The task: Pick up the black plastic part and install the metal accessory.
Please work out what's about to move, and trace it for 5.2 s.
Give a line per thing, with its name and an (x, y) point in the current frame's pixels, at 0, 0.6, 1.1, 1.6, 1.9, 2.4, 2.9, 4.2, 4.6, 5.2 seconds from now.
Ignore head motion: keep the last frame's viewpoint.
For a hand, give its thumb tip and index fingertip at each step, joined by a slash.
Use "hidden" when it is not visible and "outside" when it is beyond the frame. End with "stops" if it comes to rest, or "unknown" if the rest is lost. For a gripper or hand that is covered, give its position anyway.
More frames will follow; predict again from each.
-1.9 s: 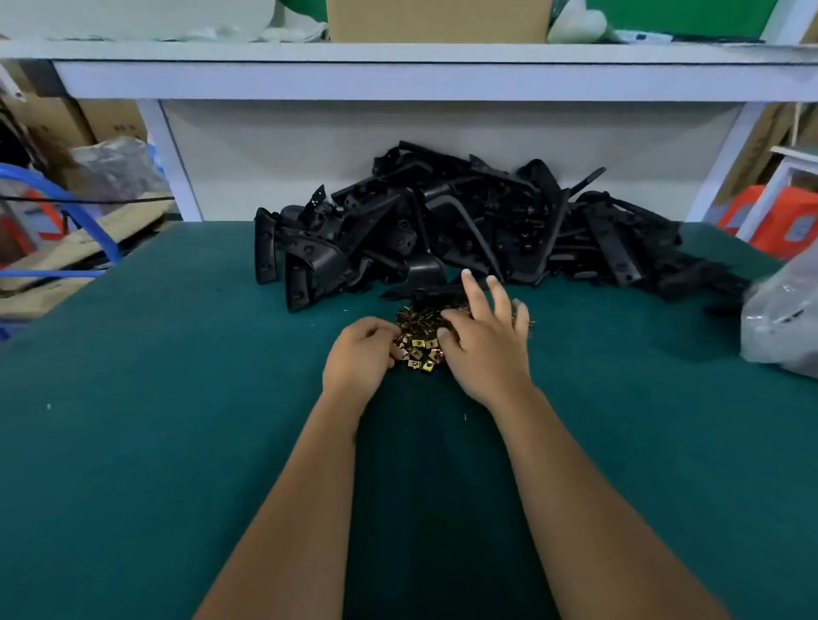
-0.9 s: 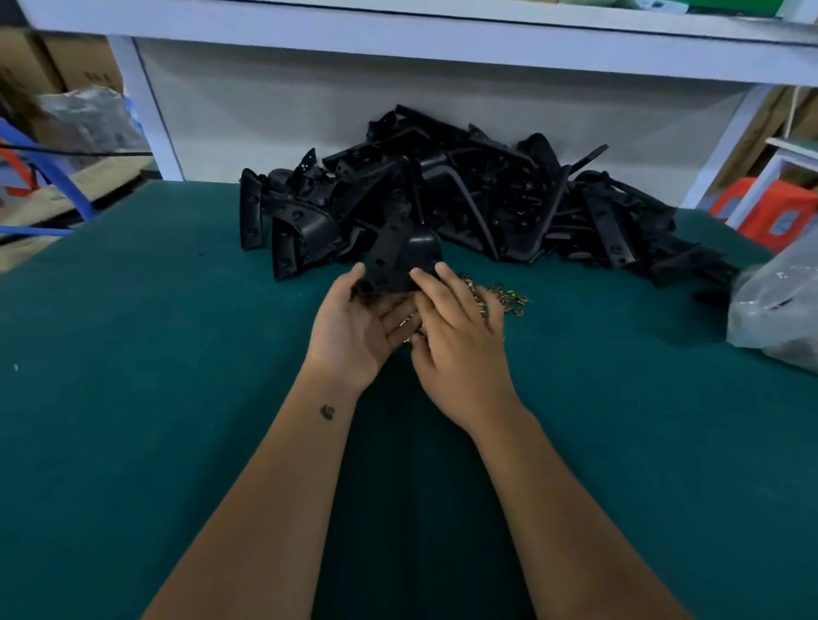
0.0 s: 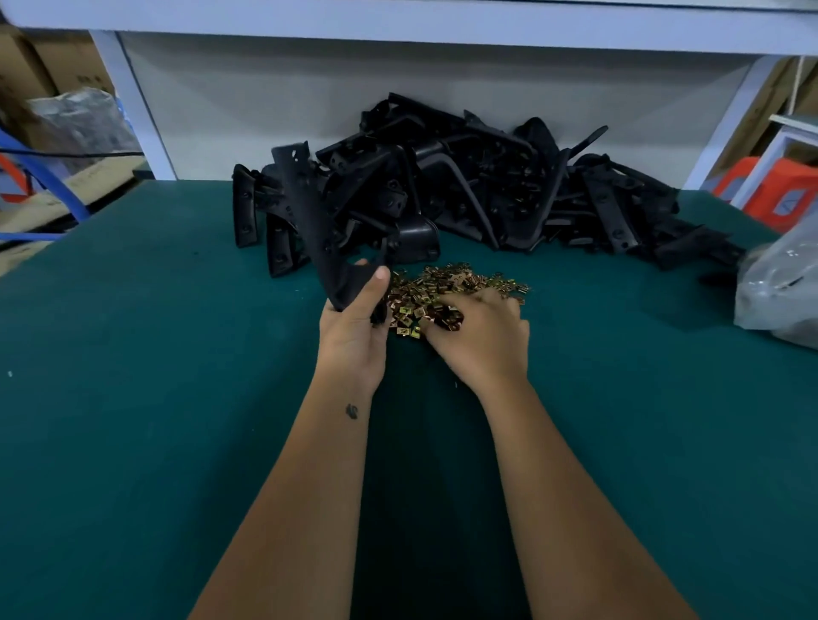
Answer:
black angled plastic bracket: (325, 249) (334, 264) (337, 267) (340, 267) (343, 267) (345, 262) (337, 261) (323, 273) (310, 272) (322, 274)
small brass clip nut: hidden hidden (444, 286) (425, 296) (428, 296) (429, 304) (422, 301) hidden hidden hidden
left hand: (385, 270)/(373, 267) (383, 274)/(377, 282) (413, 286)/(399, 284) (421, 291)/(397, 277) (419, 293)/(393, 283) (426, 305)/(391, 289) (416, 301)/(383, 285) (396, 283)/(377, 279) (384, 274)/(358, 289) (388, 263)/(366, 295)
right hand: (425, 315)/(441, 293) (454, 305)/(452, 285) (445, 290)/(448, 279) (422, 305)/(424, 289) (430, 300)/(439, 290) (436, 308)/(462, 301) (431, 305)/(461, 302) (472, 292)/(493, 290) (476, 318)/(461, 319) (465, 305)/(464, 300)

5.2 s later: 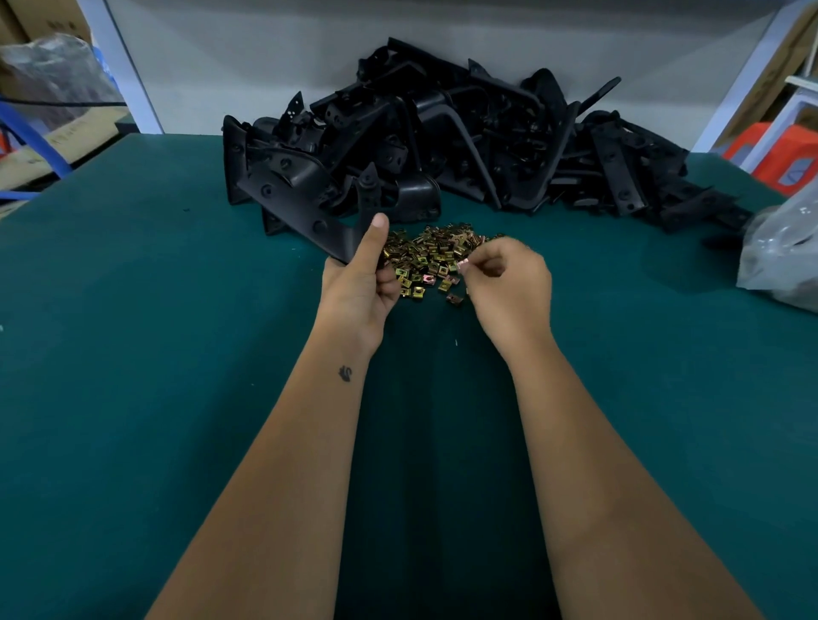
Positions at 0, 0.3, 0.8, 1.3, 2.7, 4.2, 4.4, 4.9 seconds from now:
black angled plastic bracket: (320, 228) (335, 222) (339, 223) (344, 216) (344, 215) (332, 216) (337, 216) (377, 221)
small brass clip nut: (463, 265) (451, 245) (430, 247) (436, 254) (432, 257) (455, 248) (453, 240) (455, 238)
left hand: (388, 217)/(365, 252) (405, 228)/(382, 244) (422, 246)/(412, 242) (432, 259)/(395, 239) (427, 258)/(396, 239) (417, 250)/(387, 236) (422, 245)/(394, 239) (446, 259)/(422, 247)
right hand: (467, 264)/(465, 258) (451, 253)/(449, 234) (430, 258)/(428, 239) (442, 256)/(436, 249) (443, 262)/(445, 225) (456, 259)/(449, 233) (454, 254)/(452, 237) (459, 245)/(458, 238)

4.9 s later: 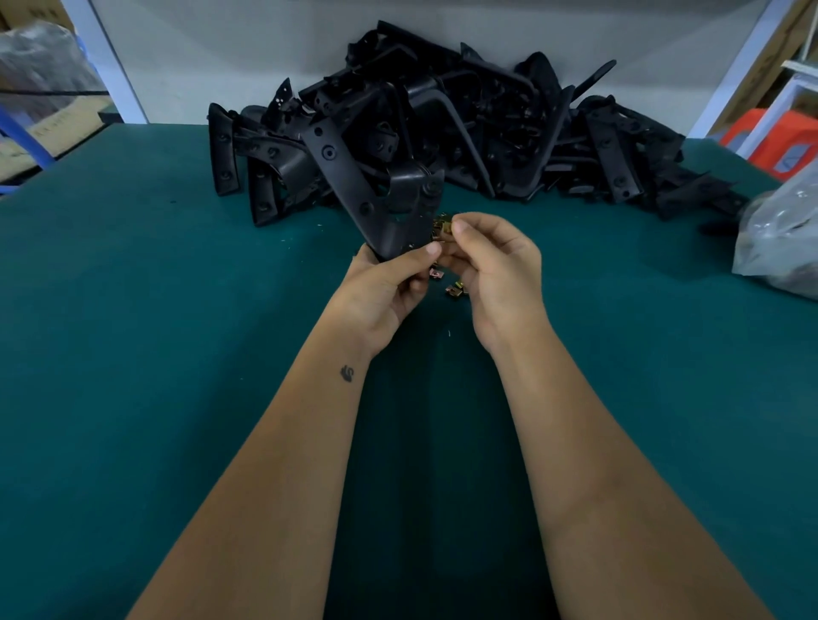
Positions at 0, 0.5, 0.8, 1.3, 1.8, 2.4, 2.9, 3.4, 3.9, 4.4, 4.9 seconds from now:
black angled plastic bracket: (367, 210) (376, 207) (374, 204) (377, 205) (373, 212) (373, 213) (380, 215) (361, 232) (363, 232) (357, 233) (356, 234)
small brass clip nut: (447, 226) (449, 221) (450, 221) (459, 221) (453, 224) (451, 225) hidden hidden hidden (427, 223) (427, 216)
left hand: (439, 248)/(414, 236) (446, 256)/(422, 232) (448, 258)/(424, 227) (451, 263)/(427, 231) (456, 269)/(432, 237) (457, 273)/(437, 245) (431, 226)/(427, 216) (421, 233)/(408, 237) (420, 231)/(418, 239) (410, 223)/(422, 228) (405, 229)/(418, 224)
right hand: (452, 233)/(450, 226) (447, 229)/(453, 220) (447, 229)/(451, 218) (448, 229)/(458, 210) (442, 233)/(454, 215) (442, 233)/(452, 215) (452, 227)/(434, 230) (433, 245)/(433, 245) (435, 239)/(428, 242) (434, 217)/(408, 229) (404, 221)/(423, 226)

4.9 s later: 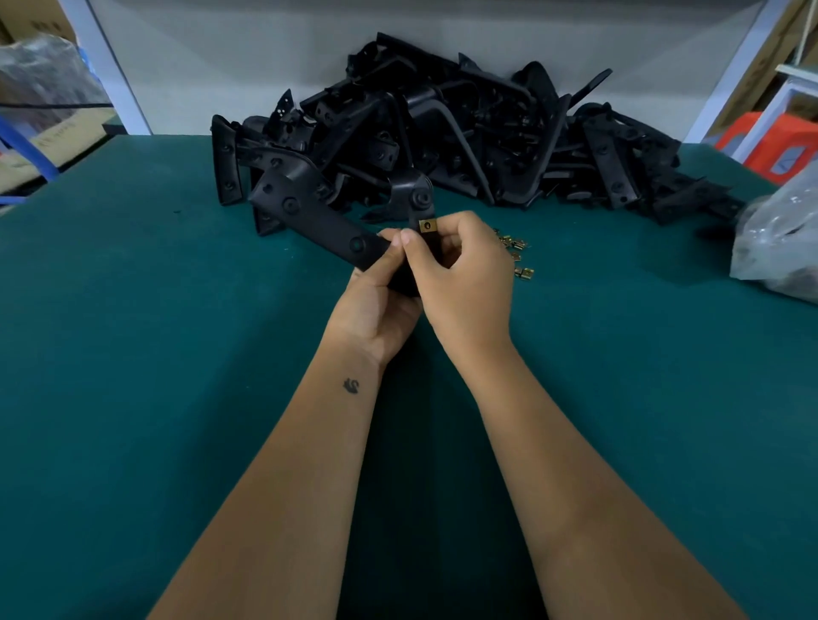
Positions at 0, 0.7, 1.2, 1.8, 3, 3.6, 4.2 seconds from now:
black angled plastic bracket: (358, 244) (330, 248) (334, 248) (353, 240) (350, 236) (340, 237) (337, 243)
small brass clip nut: (428, 225) (388, 216) (389, 213) (415, 212) (415, 208) (403, 205) (395, 195)
small pale metal clip nut: hidden hidden hidden (446, 224) (436, 245) (423, 241) (421, 232)
left hand: (406, 238)/(419, 232) (376, 233)/(380, 233) (386, 232)/(386, 232) (412, 237)/(404, 230) (414, 243)/(392, 221) (402, 241)/(388, 221) (396, 241)/(382, 217)
right hand: (405, 230)/(424, 235) (478, 256)/(464, 245) (446, 270)/(444, 268) (447, 236)/(451, 220) (435, 246)/(445, 243) (398, 246)/(426, 233) (398, 243)/(416, 242)

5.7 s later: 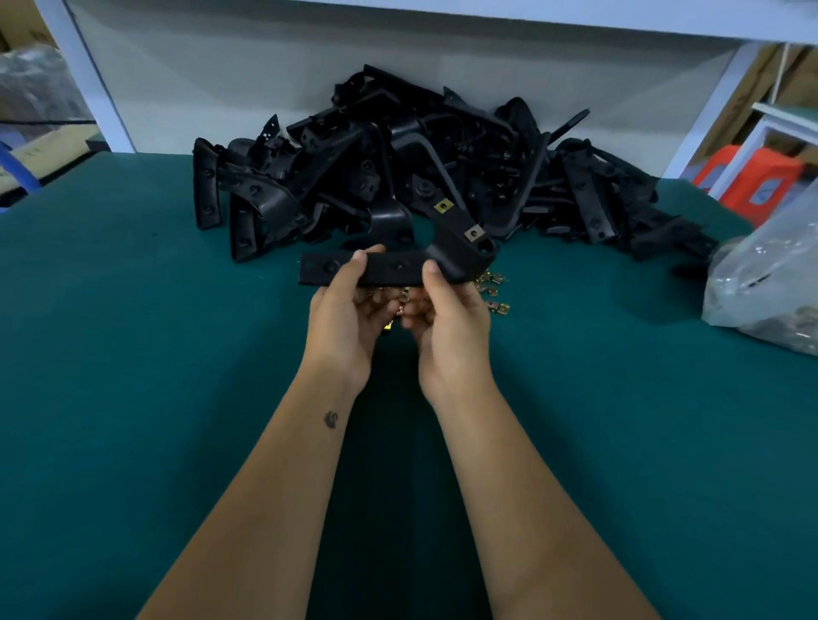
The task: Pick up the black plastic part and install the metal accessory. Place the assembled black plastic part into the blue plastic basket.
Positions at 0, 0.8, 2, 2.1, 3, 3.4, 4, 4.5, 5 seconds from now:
black angled plastic bracket: (403, 267) outside hidden hidden hidden hidden hidden hidden hidden
black angled plastic bracket: (524, 192) (524, 192) (524, 192) (524, 192) (524, 192) (528, 177) (516, 234) (361, 249) (334, 258)
small brass clip nut: (444, 205) outside hidden hidden hidden hidden hidden hidden hidden
small pale metal clip nut: (474, 233) outside hidden hidden hidden hidden hidden hidden hidden
left hand: (368, 256)/(386, 251) outside outside outside (417, 300)/(426, 308) (426, 296)/(435, 306) (419, 268)/(436, 271) (391, 262)/(392, 269) (376, 260)/(375, 258)
right hand: (424, 267)/(423, 266) outside outside outside (534, 267)/(521, 253) (505, 214)/(505, 204) (520, 269)/(533, 253) (529, 277)/(515, 262) (477, 318)/(459, 307)

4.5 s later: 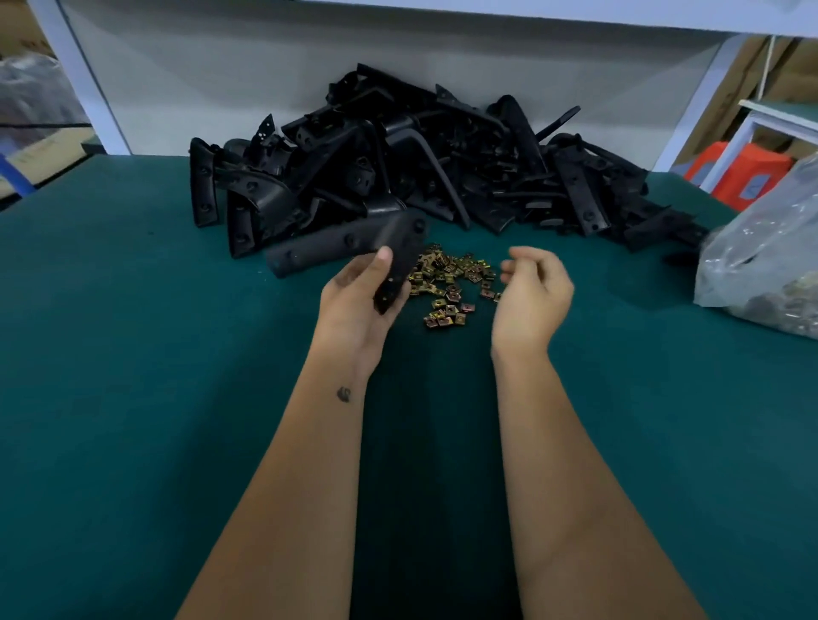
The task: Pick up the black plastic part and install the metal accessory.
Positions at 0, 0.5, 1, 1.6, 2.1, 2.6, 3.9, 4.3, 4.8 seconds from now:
black angled plastic bracket: (358, 239) (331, 249) (354, 254) (362, 259) (361, 262) (359, 269) (337, 274) stops
small pale metal clip nut: hidden hidden (452, 277) (445, 254) (435, 254) (435, 250) (401, 254) stops
left hand: (388, 253)/(388, 261) (372, 252)/(372, 251) (411, 270)/(399, 256) (414, 266)/(417, 263) (412, 260)/(415, 261) (415, 277)/(427, 266) (388, 252)/(418, 257) (385, 247)/(405, 259) (383, 263)/(397, 266)
right hand: (522, 267)/(509, 252) (473, 308)/(455, 298) (454, 287)/(449, 271) (446, 263)/(446, 245) (437, 263)/(442, 242) (437, 260)/(437, 250) (398, 261)/(399, 259) (437, 264)/(422, 254) (472, 298)/(463, 278)

